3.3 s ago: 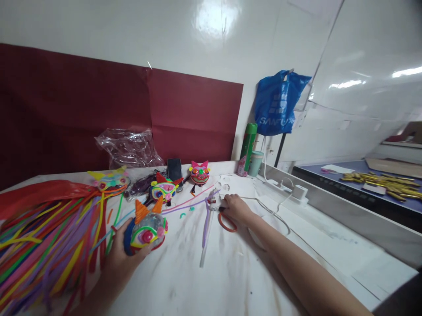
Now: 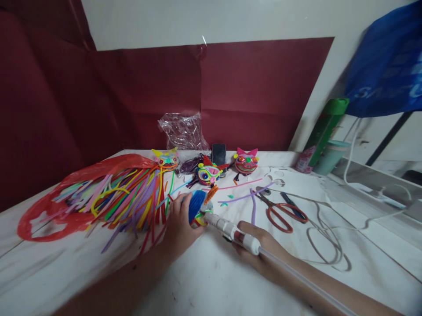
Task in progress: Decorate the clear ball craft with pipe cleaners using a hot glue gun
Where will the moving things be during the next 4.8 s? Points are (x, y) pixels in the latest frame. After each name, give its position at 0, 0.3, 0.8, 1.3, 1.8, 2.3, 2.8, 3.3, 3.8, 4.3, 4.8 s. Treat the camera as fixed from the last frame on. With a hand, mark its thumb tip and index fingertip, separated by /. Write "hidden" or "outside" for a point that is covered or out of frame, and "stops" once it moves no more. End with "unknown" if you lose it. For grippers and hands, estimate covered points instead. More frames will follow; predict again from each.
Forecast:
clear ball craft with orange ears and blue back: (200, 209) (200, 209) (199, 208) (198, 209) (197, 209) (199, 209) (198, 209) (197, 209) (197, 209) (197, 208) (189, 201)
white hot glue gun: (232, 233) (231, 233) (232, 232) (234, 231) (233, 231) (232, 233) (234, 232) (236, 225) (235, 225) (235, 226) (242, 215)
left hand: (197, 221)/(192, 194) (198, 220)/(192, 195) (198, 220)/(192, 194) (200, 218)/(190, 195) (200, 218)/(190, 195) (198, 220)/(191, 196) (200, 219)/(191, 195) (203, 218)/(188, 194) (204, 219)/(189, 194) (203, 219)/(190, 195) (193, 208)/(177, 191)
right hand: (236, 241)/(241, 248) (236, 241)/(241, 248) (237, 242)/(240, 248) (238, 240)/(242, 246) (237, 240)/(242, 247) (236, 243)/(241, 251) (238, 241)/(242, 248) (240, 237)/(246, 244) (239, 237)/(245, 244) (238, 239)/(243, 245) (247, 224)/(244, 225)

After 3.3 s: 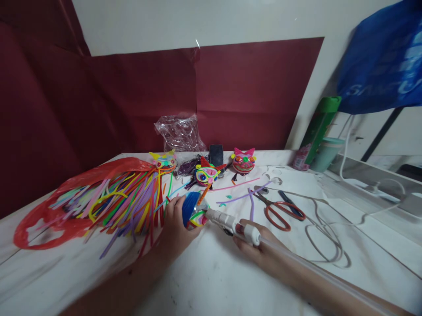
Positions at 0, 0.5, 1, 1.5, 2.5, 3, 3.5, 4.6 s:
clear ball craft with orange ears and blue back: (194, 211) (195, 211) (195, 210) (187, 203) (186, 200) (188, 204) (195, 211) (201, 215)
white hot glue gun: (232, 226) (233, 226) (232, 227) (240, 216) (232, 234) stops
purple pipe cleaner: (243, 197) (243, 197) (243, 197) (243, 197) (250, 193) (244, 186) (234, 202) (235, 214)
left hand: (201, 220)/(185, 196) (203, 220)/(187, 196) (201, 220)/(187, 197) (191, 210)/(175, 193) (191, 205)/(174, 191) (192, 210)/(176, 192) (199, 218)/(186, 196) (204, 226)/(195, 199)
right hand: (238, 237)/(244, 244) (236, 238)/(242, 244) (236, 239)/(241, 245) (245, 224)/(242, 225) (249, 197)/(243, 198) (237, 189)/(233, 191) (226, 202)/(222, 208) (217, 213)/(218, 220)

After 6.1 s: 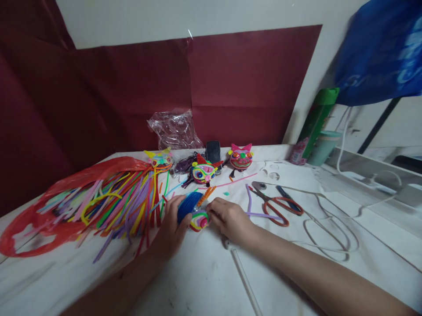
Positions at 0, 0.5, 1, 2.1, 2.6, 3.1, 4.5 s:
purple pipe cleaner: (241, 213) (242, 214) (241, 215) (247, 215) (246, 221) stops
left hand: (187, 214)/(185, 198) (184, 214)/(185, 198) (186, 209)/(179, 197) (190, 207)/(178, 195) (187, 206)/(177, 196) (177, 207)/(181, 197) (184, 209)/(183, 196)
right hand: (211, 213)/(207, 217) (210, 214)/(207, 217) (209, 214)/(206, 217) (203, 215)/(203, 218) (203, 218)/(199, 221) (208, 215)/(204, 217) (209, 213)/(207, 216)

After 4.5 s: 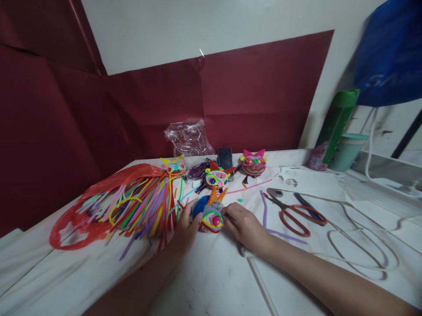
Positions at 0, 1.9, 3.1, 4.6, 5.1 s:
clear ball craft with orange ears and blue back: (209, 214) (204, 215) (200, 211) (195, 206) (203, 211)
white hot glue gun: (244, 249) (244, 249) (244, 249) (239, 223) (238, 230)
purple pipe cleaner: (262, 228) (247, 218) (245, 204) (234, 207) (234, 207)
left hand: (200, 213)/(198, 201) (198, 207)/(195, 199) (192, 204)/(194, 201) (186, 203)/(186, 200) (197, 208)/(191, 201)
right hand: (225, 217)/(222, 220) (228, 213)/(221, 213) (236, 196)/(230, 197) (251, 233)/(247, 233) (246, 243)/(250, 244)

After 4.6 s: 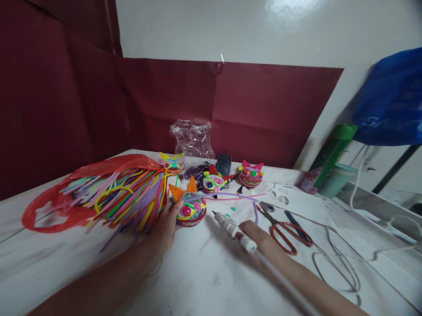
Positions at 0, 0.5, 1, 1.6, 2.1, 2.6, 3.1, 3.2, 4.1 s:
clear ball craft with orange ears and blue back: (190, 207) (197, 213) stops
left hand: (182, 202)/(181, 199) (192, 209)/(186, 201) (194, 211)/(187, 201) (194, 211)/(187, 201) (193, 210)/(187, 201) (193, 211)/(186, 200) (190, 208)/(186, 202) stops
right hand: (243, 243)/(239, 243) (239, 252)/(243, 254) (238, 250)/(243, 254) (238, 249)/(244, 255) (238, 247)/(243, 254) (238, 249)/(244, 255) (239, 247)/(246, 254) (239, 247)/(246, 254) (239, 244)/(244, 249)

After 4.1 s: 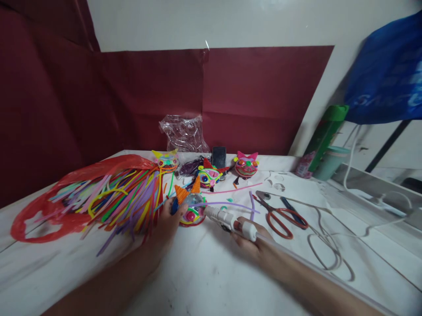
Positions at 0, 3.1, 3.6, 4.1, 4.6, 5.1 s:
white hot glue gun: (231, 222) hidden (234, 249) hidden hidden hidden
purple pipe cleaner: (229, 205) (229, 205) (228, 207) (234, 224) (228, 225) (214, 226)

